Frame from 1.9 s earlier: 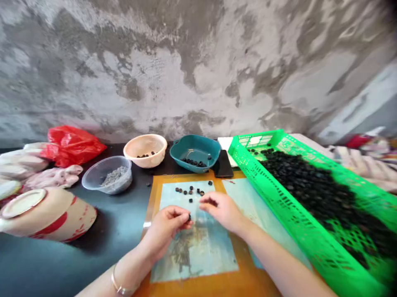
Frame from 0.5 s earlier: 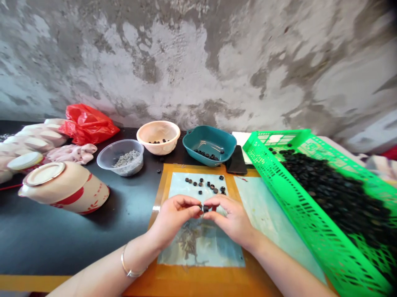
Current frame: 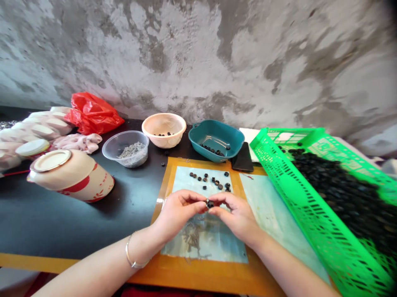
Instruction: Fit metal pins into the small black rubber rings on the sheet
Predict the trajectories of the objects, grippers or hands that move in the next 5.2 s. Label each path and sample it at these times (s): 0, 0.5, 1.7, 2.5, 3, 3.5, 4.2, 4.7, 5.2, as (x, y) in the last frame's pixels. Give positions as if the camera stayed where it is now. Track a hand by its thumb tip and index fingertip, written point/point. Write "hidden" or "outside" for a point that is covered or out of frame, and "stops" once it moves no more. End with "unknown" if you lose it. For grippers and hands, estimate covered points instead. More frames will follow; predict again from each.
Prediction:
small black rubber ring: (210, 204) (210, 203) (206, 204) (207, 211) (206, 214) (205, 213) (202, 211) (204, 216) (208, 214)
left hand: (209, 204)/(205, 201) (208, 204)/(206, 201) (206, 199)/(204, 202) (211, 202)/(203, 211) (212, 204)/(201, 213) (210, 203)/(199, 214) (208, 200)/(196, 208) (211, 207)/(197, 215) (207, 199)/(201, 214)
right hand: (209, 209)/(208, 201) (209, 208)/(208, 201) (207, 210)/(204, 201) (205, 215)/(201, 203) (204, 218)/(199, 209) (204, 215)/(201, 211) (204, 215)/(199, 206) (203, 217)/(199, 211) (206, 219)/(206, 213)

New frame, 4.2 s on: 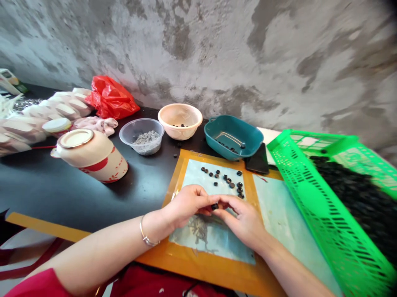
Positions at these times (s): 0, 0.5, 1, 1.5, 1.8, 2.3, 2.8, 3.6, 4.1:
small black rubber ring: (215, 206) (216, 211) (222, 210) (225, 211) (225, 213) (225, 213) (227, 208) (225, 205) (223, 209)
left hand: (223, 197)/(208, 202) (226, 203)/(209, 209) (222, 195)/(213, 209) (234, 228)/(232, 205) (233, 227)/(232, 209) (232, 228)/(231, 210) (229, 209)/(221, 215) (226, 203)/(225, 207) (224, 205)/(219, 210)
right hand: (215, 210)/(211, 201) (215, 213)/(211, 206) (219, 215)/(218, 209) (221, 217)/(227, 216) (221, 215)/(229, 218) (222, 218)/(227, 217) (223, 216)/(221, 203) (231, 210)/(223, 202) (228, 212)/(222, 206)

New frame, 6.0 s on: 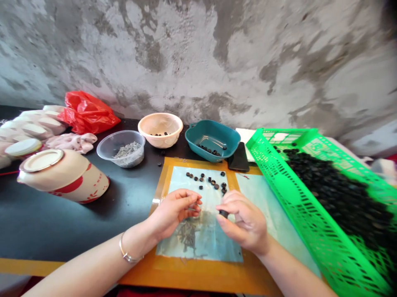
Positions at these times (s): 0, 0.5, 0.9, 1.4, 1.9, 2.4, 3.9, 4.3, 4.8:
small black rubber ring: (223, 214) (207, 210) (207, 210) (214, 211) (221, 209) hidden hidden hidden hidden
left hand: (200, 196)/(199, 199) (204, 211)/(203, 216) (204, 207)/(201, 213) (201, 198)/(200, 204) (201, 198)/(199, 204) (196, 191)/(195, 197) (204, 204)/(205, 204) (206, 203)/(199, 201) (209, 209)/(205, 203)
right hand: (218, 216)/(217, 211) (207, 213)/(200, 200) (207, 213)/(204, 206) (214, 214)/(211, 207) (219, 212)/(218, 207) (343, 177)/(307, 164) (206, 200)/(204, 200) (207, 199)/(208, 201) (205, 200)/(207, 204)

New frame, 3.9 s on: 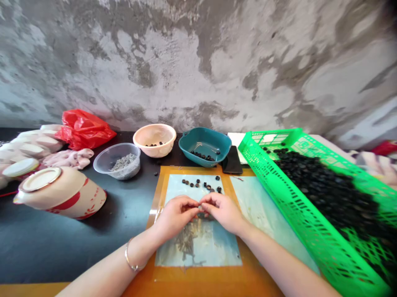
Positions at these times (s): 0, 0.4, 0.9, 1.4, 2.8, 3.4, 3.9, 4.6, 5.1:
small black rubber ring: (219, 189) (219, 189) (219, 189) (219, 189) (219, 188) (200, 202) (179, 234) (188, 222) (196, 202)
small black insert with metal pins: (200, 208) (199, 208) (199, 211) (198, 206) (193, 203) (192, 203) (189, 201) (186, 195) (192, 203)
left hand: (199, 209)/(201, 210) (201, 208)/(195, 207) (203, 214)/(200, 209) (197, 210)/(195, 207) (196, 207)/(192, 202) (194, 208)/(193, 203) (192, 204)/(190, 199) (189, 198)/(185, 194) (193, 204)/(190, 201)
right hand: (201, 205)/(200, 206) (202, 204)/(203, 206) (200, 205)/(202, 210) (200, 204)/(201, 210) (219, 188)/(218, 185) (202, 204)/(200, 198) (202, 212)/(199, 208) (193, 229)/(191, 222) (200, 209)/(198, 202)

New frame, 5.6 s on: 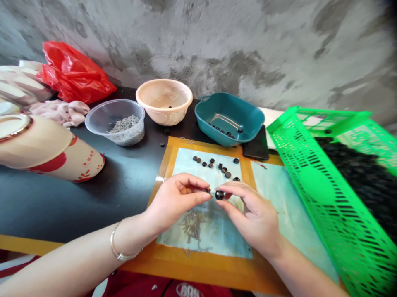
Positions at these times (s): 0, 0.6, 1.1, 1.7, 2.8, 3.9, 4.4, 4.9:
small black rubber ring: (220, 195) (219, 200) (216, 201) (213, 202) (217, 203) (216, 205) (222, 210) (221, 220)
small black insert with metal pins: (208, 191) (213, 198) (213, 199) hidden hidden hidden hidden hidden
left hand: (212, 196)/(206, 186) (215, 203)/(213, 196) (216, 202)/(212, 199) (216, 197)/(210, 202) (214, 206)/(211, 199) (215, 198)/(211, 191) (224, 227)/(225, 197) (224, 229)/(226, 209)
right hand: (220, 199)/(219, 189) (218, 206)/(218, 197) (216, 208)/(214, 198) (214, 206)/(211, 200) (216, 209)/(218, 202) (213, 212)/(209, 199) (216, 217)/(216, 208) (217, 225)/(217, 220)

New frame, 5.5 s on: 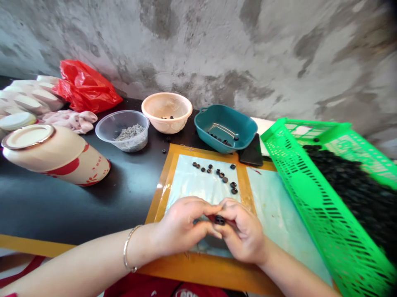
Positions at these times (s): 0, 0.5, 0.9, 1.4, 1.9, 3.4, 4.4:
small black rubber ring: (220, 219) (219, 214) (223, 212) (226, 220) (219, 221) (221, 210) (242, 195)
left hand: (221, 230)/(225, 212) (224, 228)/(225, 212) (219, 220)/(225, 206) (220, 224)/(225, 206) (228, 241)/(220, 221) (224, 216)/(219, 211) (211, 192)/(211, 192)
right hand: (217, 226)/(216, 224) (220, 224)/(216, 218) (230, 214)/(219, 214) (225, 229)/(220, 220) (217, 226)/(214, 220) (223, 212)/(216, 204) (236, 199)/(233, 189)

